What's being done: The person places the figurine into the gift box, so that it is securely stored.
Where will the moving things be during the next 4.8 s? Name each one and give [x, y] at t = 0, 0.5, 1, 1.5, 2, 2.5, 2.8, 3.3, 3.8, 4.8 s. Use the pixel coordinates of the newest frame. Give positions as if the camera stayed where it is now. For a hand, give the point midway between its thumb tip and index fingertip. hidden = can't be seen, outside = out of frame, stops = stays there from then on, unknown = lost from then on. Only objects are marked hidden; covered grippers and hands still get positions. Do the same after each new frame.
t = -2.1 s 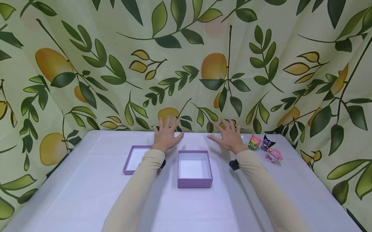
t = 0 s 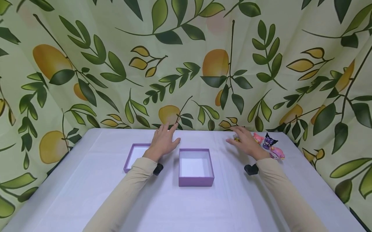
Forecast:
left hand: [180, 131] [181, 135] [182, 139] [184, 146] [185, 149] [184, 154] stops

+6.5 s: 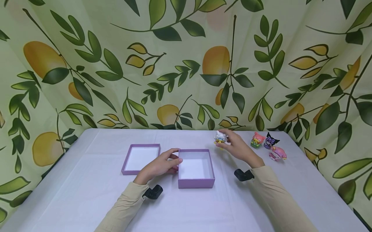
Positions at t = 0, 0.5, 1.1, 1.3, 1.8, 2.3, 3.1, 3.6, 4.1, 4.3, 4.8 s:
white and yellow figurine: [221, 138] [217, 137] [213, 139] [211, 140] [206, 142] [201, 146] [196, 153] [194, 158] [193, 160] [193, 160] [190, 160]
right hand: [220, 138] [216, 138] [212, 140] [211, 140] [205, 144] [199, 148] [195, 156] [193, 160] stops

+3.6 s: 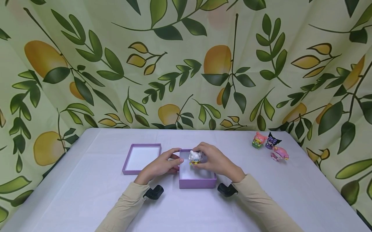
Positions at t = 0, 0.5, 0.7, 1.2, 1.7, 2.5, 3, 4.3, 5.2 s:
white and yellow figurine: [195, 158] [194, 160] [194, 160] [191, 160] [187, 160] stops
right hand: [194, 160] [193, 163] [193, 162] [192, 161] [187, 161] [187, 161] [189, 160] [207, 158] [223, 158]

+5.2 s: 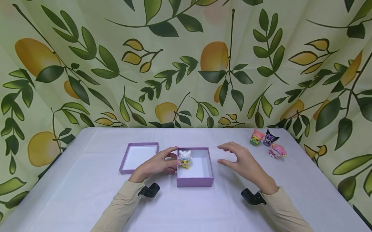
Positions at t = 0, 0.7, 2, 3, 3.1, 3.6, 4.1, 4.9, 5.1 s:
right hand: [220, 156] [230, 155] [252, 149] [267, 146] [268, 146] [272, 147] [274, 148] stops

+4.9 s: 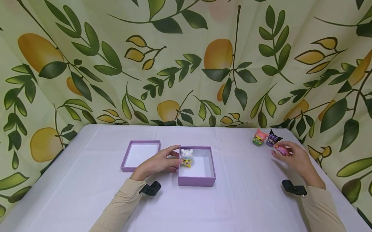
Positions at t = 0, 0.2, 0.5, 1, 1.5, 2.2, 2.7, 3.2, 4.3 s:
pink figurine: [281, 151] [281, 151] [281, 151] [280, 151] [280, 151] [279, 150] [278, 150] [275, 149] [267, 147]
right hand: [278, 150] [279, 150] [279, 150] [279, 150] [280, 151] [278, 150] [275, 150] [272, 149] [266, 148]

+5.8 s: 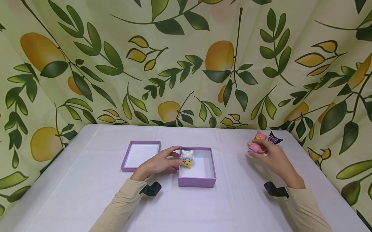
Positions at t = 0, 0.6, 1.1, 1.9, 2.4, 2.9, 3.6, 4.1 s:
pink figurine: [256, 148] [248, 151] [242, 153] [233, 154] [228, 152] [223, 149] [218, 144] [214, 144]
right hand: [254, 149] [247, 151] [241, 153] [232, 155] [227, 153] [221, 150] [216, 145] [212, 145]

